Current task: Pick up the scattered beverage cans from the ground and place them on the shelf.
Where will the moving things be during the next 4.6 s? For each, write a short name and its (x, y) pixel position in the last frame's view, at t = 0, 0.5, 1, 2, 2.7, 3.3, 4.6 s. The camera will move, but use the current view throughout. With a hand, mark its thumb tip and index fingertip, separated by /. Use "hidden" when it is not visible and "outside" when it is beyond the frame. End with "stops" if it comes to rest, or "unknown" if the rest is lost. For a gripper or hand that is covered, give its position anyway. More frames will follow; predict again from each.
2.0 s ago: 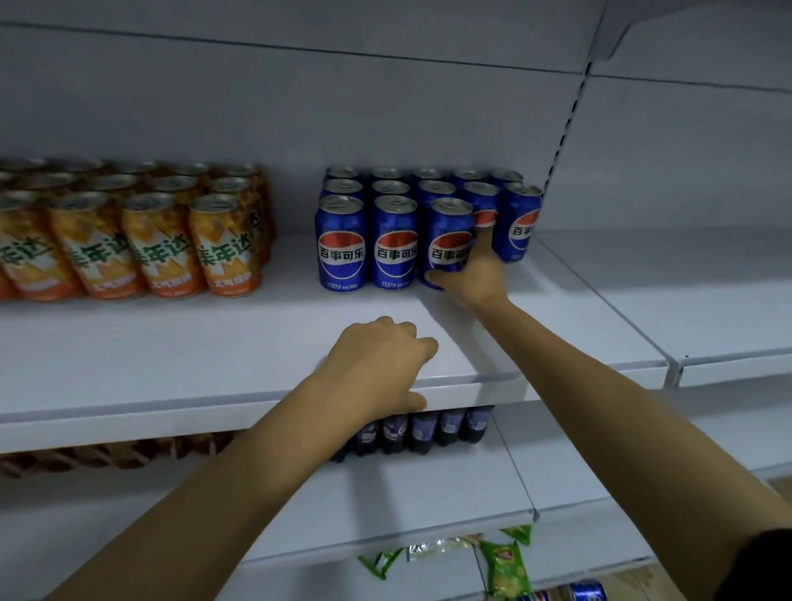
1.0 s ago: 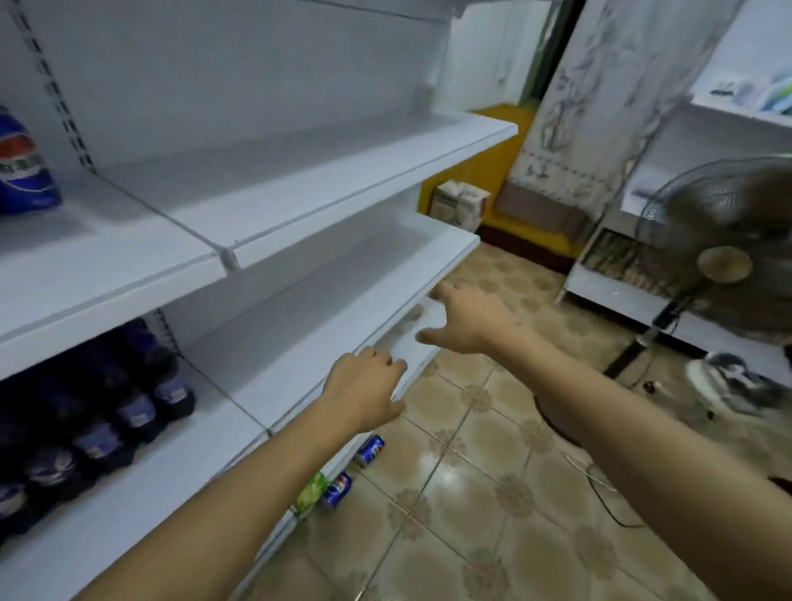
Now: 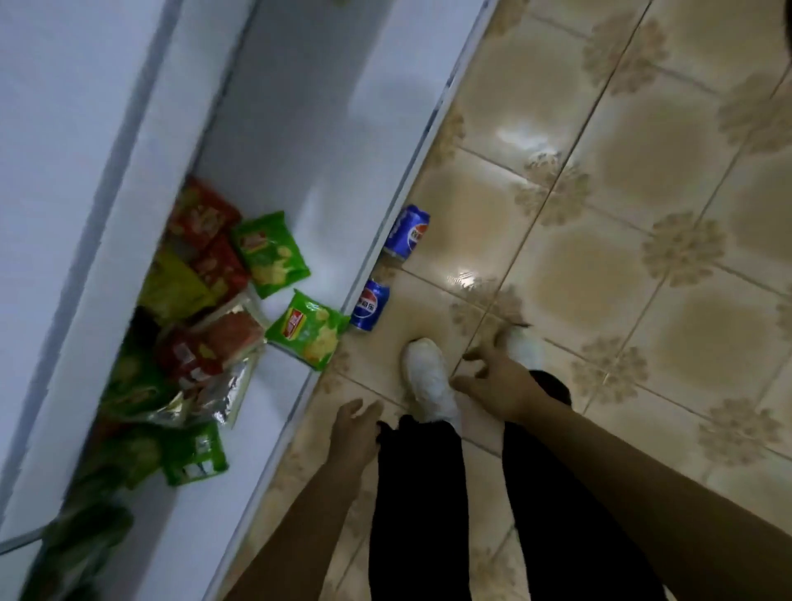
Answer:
blue Pepsi can: (368, 305) (367, 304) (452, 309) hidden hidden hidden hidden
left hand: (381, 406)/(369, 404) (373, 308)/(365, 310) (439, 312)/(422, 315) unknown
right hand: (450, 382)/(465, 359) (368, 296)/(376, 282) (461, 278)/(470, 265) unknown

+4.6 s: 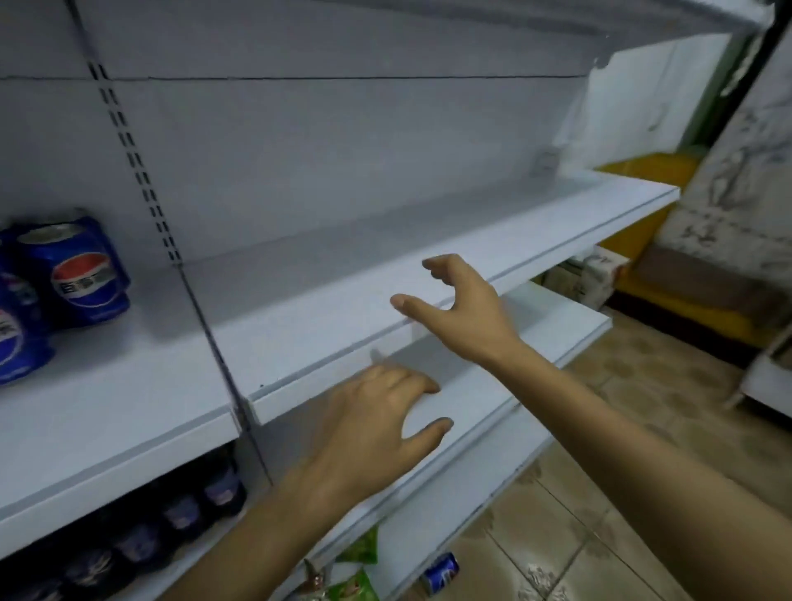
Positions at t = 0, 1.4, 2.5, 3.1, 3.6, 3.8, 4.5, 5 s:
blue Pepsi can: (439, 573) (447, 571) outside outside hidden hidden hidden outside
left hand: (455, 415)/(443, 390) (435, 581)/(425, 588) (519, 587)/outside outside unknown
right hand: (394, 295)/(420, 259) (456, 571)/(470, 567) (555, 579)/(552, 588) outside unknown

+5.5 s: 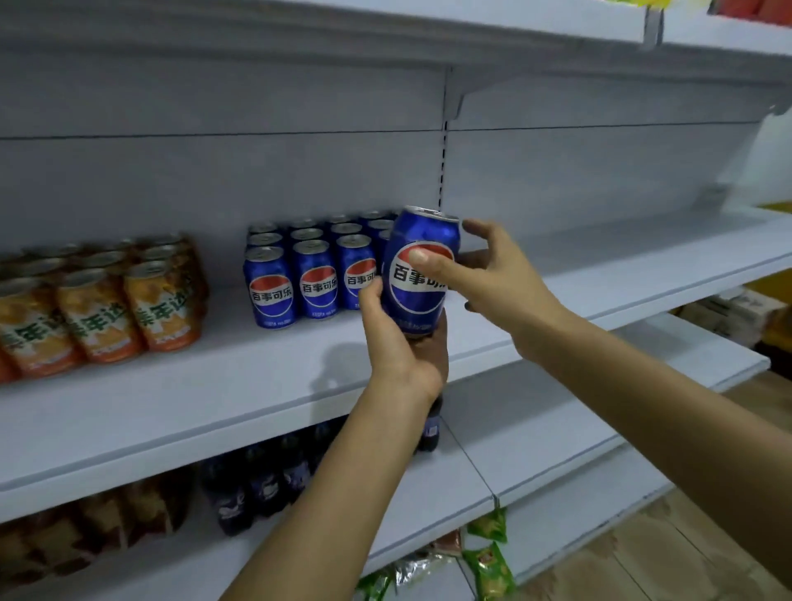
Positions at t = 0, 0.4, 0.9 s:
blue Pepsi can: (418, 270) (481, 263) (443, 259)
left hand: (392, 272)/(422, 266) (442, 264)/(471, 279) (439, 277)/(418, 256)
right hand: (418, 250)/(453, 218) (460, 271)/(491, 236) (427, 273)/(446, 241)

